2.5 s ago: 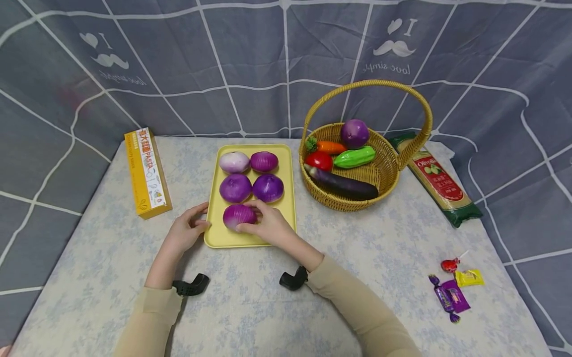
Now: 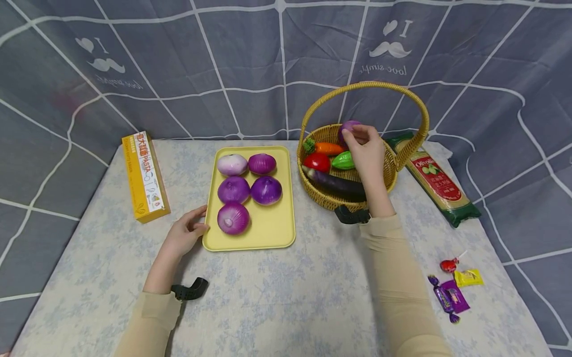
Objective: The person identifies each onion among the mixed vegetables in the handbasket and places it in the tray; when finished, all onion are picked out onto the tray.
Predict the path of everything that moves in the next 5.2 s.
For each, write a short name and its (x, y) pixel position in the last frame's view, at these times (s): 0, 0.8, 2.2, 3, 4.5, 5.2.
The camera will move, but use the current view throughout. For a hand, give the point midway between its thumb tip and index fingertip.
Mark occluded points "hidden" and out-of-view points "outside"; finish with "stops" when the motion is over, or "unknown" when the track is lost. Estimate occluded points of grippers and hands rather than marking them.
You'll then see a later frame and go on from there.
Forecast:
purple onion: (352, 134) (353, 135) (353, 134) (344, 148) (272, 218) (270, 217)
right hand: (346, 129) (358, 125) (354, 133) (348, 145) (272, 216) (269, 214)

